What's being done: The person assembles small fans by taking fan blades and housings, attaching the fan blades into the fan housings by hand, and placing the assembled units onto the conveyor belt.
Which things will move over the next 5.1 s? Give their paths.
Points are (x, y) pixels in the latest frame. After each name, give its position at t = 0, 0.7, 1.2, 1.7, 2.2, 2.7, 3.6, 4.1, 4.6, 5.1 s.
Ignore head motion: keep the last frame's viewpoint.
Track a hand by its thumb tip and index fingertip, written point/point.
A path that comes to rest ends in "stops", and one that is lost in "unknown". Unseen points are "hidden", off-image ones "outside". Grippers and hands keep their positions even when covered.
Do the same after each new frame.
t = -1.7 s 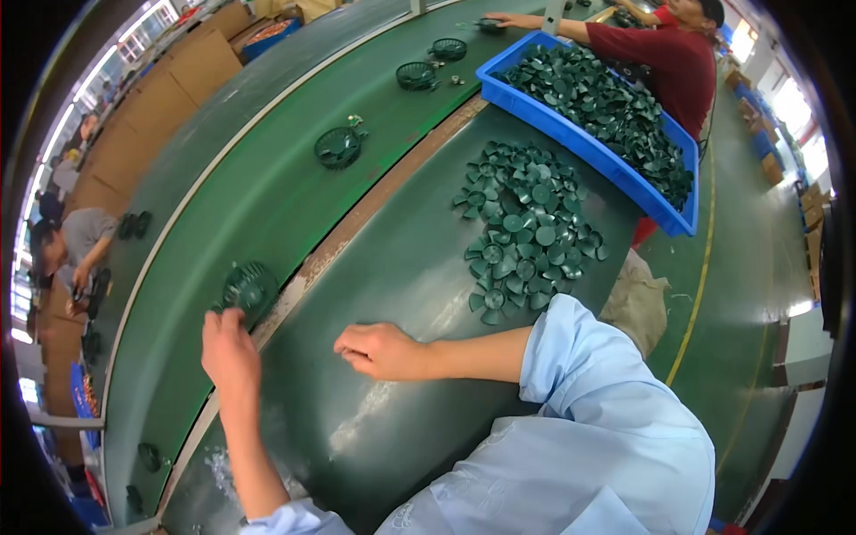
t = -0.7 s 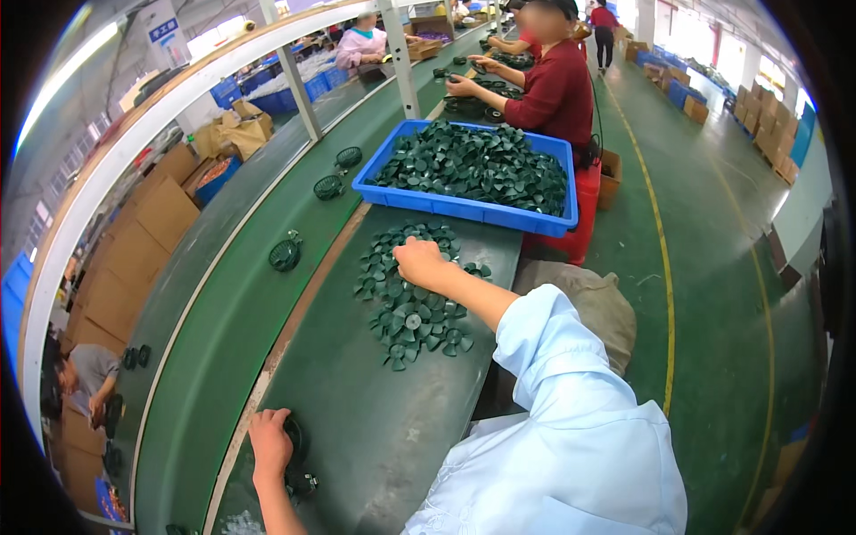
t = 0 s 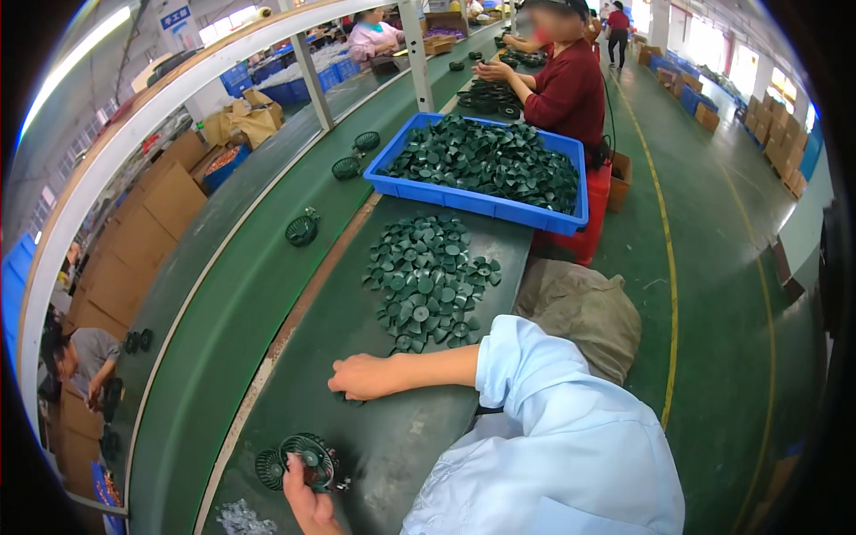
round green fan housing: (309, 459) (330, 449) (324, 456) (338, 457) (251, 302) stops
round green fan housing: (272, 468) (272, 468) (272, 468) (272, 468) (284, 468) (314, 466) (333, 465) (327, 442) (298, 439) (298, 439)
green plastic fan blade: (348, 391) (309, 455) (295, 470) (318, 464) (244, 303) (244, 303) (244, 303) (244, 303) (244, 303) hidden
green plastic fan blade: hidden hidden hidden hidden hidden hidden (335, 412) (338, 388) (338, 388) hidden
left hand: (286, 455)/(301, 448) (303, 459)/(319, 445) (321, 459)/(313, 451) (331, 457)/(310, 448) (320, 469)/(299, 459) (302, 471)/(285, 462) (312, 467)/(306, 460) (313, 440)/(303, 435) (278, 460)/(253, 457) unknown
right hand: (353, 397)/(343, 389) (349, 456)/(327, 443) (337, 466)/(310, 456) (339, 459)/(341, 437) (353, 300)/(336, 282) (339, 309)/(335, 301) (339, 419)/(330, 407) (341, 385)/(331, 380) (337, 382)/(329, 376) (367, 362)/(361, 353)

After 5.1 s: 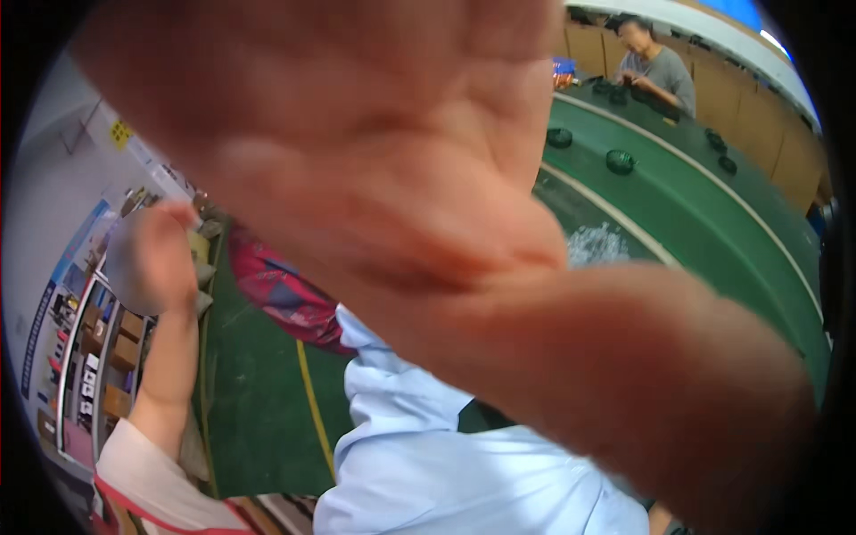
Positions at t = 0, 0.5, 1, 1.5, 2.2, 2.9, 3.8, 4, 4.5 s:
round green fan housing: (600, 284) (600, 284) (600, 284) (600, 284) (600, 284) (440, 208) hidden hidden hidden
green plastic fan blade: hidden hidden hidden (634, 322) (579, 256) (487, 288) (488, 273) stops
left hand: (286, 136)/(244, 85) (181, 202)/(165, 157) (134, 353)/(98, 286) (106, 316)/(85, 222) (311, 211)/(313, 198) (438, 199)/(446, 193) (413, 197)/(416, 190) (445, 187)/(450, 182) (451, 180)/(452, 179)
right hand: (703, 420)/(709, 414) (697, 402)/(705, 393) (647, 311)/(651, 299) (638, 320)/(642, 309) (565, 247)/(572, 239) (474, 283)/(485, 279) (478, 273)/(486, 273) stops

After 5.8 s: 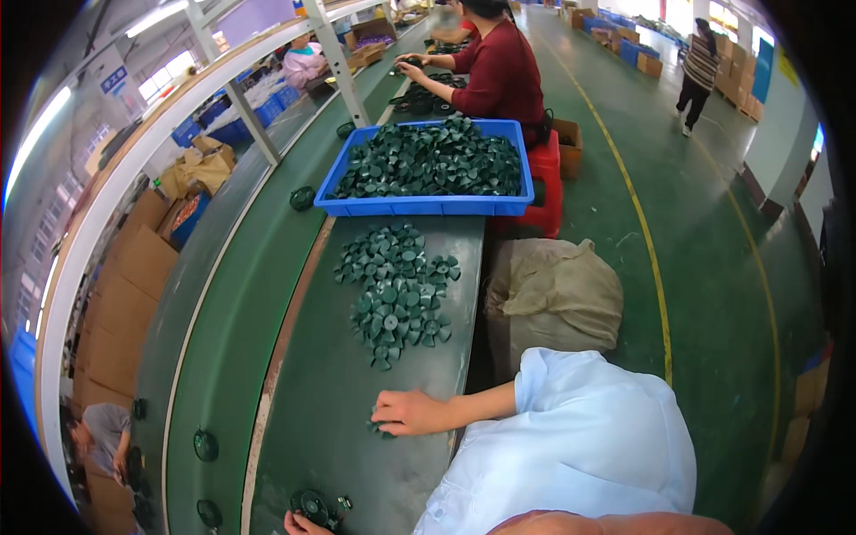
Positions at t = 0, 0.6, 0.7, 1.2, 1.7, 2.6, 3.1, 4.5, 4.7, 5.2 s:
round green fan housing: (310, 508) (309, 482) (305, 492) (306, 476) (319, 479) (236, 315) stops
round green fan housing: (209, 514) (209, 514) (209, 514) (209, 514) (209, 514) (226, 470) (288, 520) stops
round green fan housing: (205, 445) (205, 445) (205, 445) (205, 445) (205, 445) (209, 399) (246, 467) (314, 492) (307, 489) (290, 498)
green plastic fan blade: (381, 423) (409, 399) (400, 400) (355, 449) (368, 453) (251, 308) (251, 308) (251, 308) (251, 308) hidden
green plastic fan blade: hidden hidden hidden hidden hidden hidden hidden hidden (331, 439) (310, 475)
left hand: (297, 512)/(289, 511) (305, 493)/(310, 489) (302, 484)/(312, 477) (311, 477)/(318, 464) (329, 473)/(320, 469) (247, 470)/(243, 467) (287, 521)/(282, 513) (331, 492)/(325, 480) (326, 483)/(324, 472) (308, 489)/(316, 473)
right hand: (387, 430)/(379, 421) (395, 416)/(379, 403) (387, 420)/(364, 408) (339, 473)/(314, 468) (342, 470)/(335, 457) (237, 399)/(223, 394) (295, 453)/(286, 453) (337, 386)/(332, 371) (366, 430)/(355, 426) (350, 458)/(324, 450)

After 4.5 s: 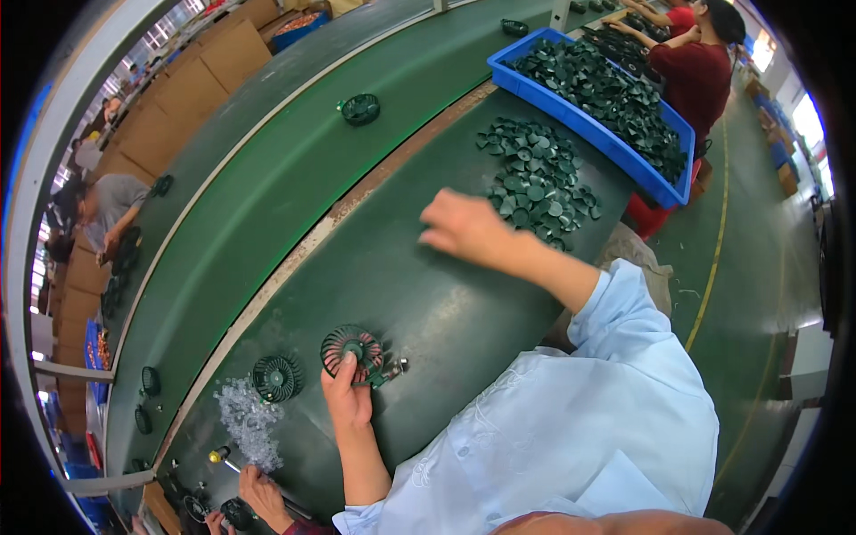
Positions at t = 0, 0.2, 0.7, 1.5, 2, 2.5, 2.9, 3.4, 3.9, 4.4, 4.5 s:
round green fan housing: (277, 377) (277, 377) (277, 377) (277, 377) (265, 381) (333, 354) (343, 356) stops
round green fan housing: (350, 354) (344, 347) (322, 350) (350, 356) (286, 199) stops
green plastic fan blade: hidden (404, 297) (363, 331) (350, 354) (287, 198) (287, 198) (287, 198) (287, 198) (287, 198) hidden hidden
green plastic fan blade: hidden hidden hidden hidden hidden (491, 177) (428, 293) (420, 301) (414, 304) (403, 307) (395, 311)
left hand: (350, 355)/(348, 338) (349, 342)/(350, 327) (325, 341)/(343, 325) (371, 341)/(360, 329) (288, 379)/(269, 366) (355, 350)/(340, 340) (320, 347)/(304, 336) (292, 392)/(284, 380) (341, 342)/(332, 324) (333, 340)/(346, 329) (329, 341)/(345, 330)
right hand: (429, 241)/(433, 222) (426, 303)/(416, 294) (401, 327)/(378, 305) (379, 347)/(383, 327) (424, 236)/(415, 210) (497, 180)/(485, 168) (436, 256)/(423, 246) (431, 279)/(420, 272) (438, 304)/(422, 286) (427, 307)/(412, 286) (420, 311)/(406, 287)

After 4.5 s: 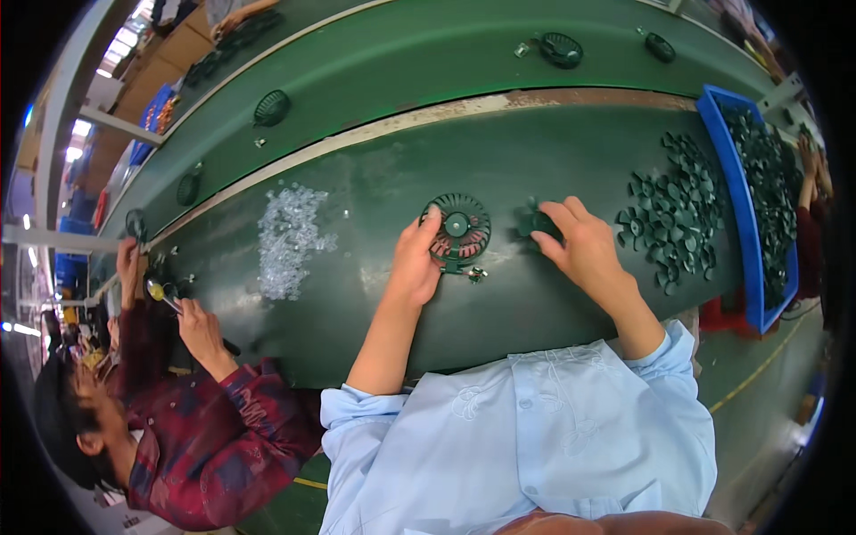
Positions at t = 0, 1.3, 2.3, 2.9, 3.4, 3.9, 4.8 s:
round green fan housing: (456, 227) (638, 42) stops
round green fan housing: (272, 108) (272, 108) (326, 79) (451, 182) (462, 243) (481, 242) (506, 209)
green plastic fan blade: (538, 223) (552, 31) (552, 31) (552, 31) (552, 31) hidden hidden
green plastic fan blade: hidden hidden (567, 209) (559, 215) (557, 241) (486, 246) (489, 211)
left hand: (437, 210)/(457, 209) (465, 230)/(455, 211) (350, 107)/(335, 82) (492, 217)/(477, 198) (442, 212)/(437, 209) (461, 217)/(478, 223) (454, 228)/(444, 206)
right hand: (541, 240)/(546, 210) (563, 110)/(560, 112) (584, 210)/(581, 190) (568, 234)/(565, 204) (568, 245)/(572, 216) (500, 263)/(496, 233) (496, 211)/(509, 211)

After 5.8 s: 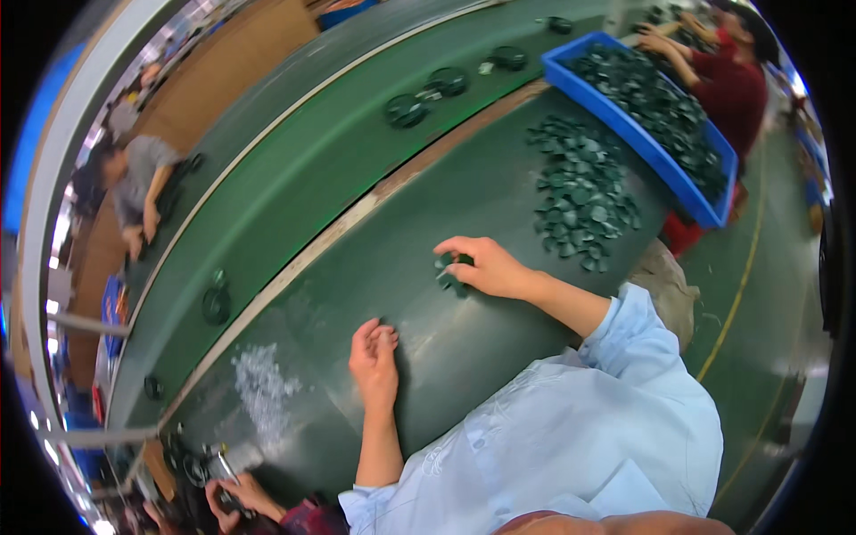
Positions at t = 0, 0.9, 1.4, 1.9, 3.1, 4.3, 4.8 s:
round green fan housing: (215, 305) (247, 261) (411, 347) (417, 353) (417, 346) (400, 126) (400, 126)
green plastic fan blade: (453, 272) (437, 272) (458, 244) (463, 268) (414, 342) (400, 126) (400, 126)
left hand: (383, 332)/(378, 321) (263, 270)/(263, 261) (415, 335)/(422, 317) (413, 315)/(409, 313) (397, 342)/(385, 326) (396, 330)/(392, 320) (400, 331)/(397, 321)
right hand: (457, 277)/(442, 259) (453, 259)/(450, 246) (464, 235)/(461, 218) (484, 260)/(466, 242) (415, 347)/(420, 320) (558, 196)/(566, 175) (556, 181)/(562, 181)

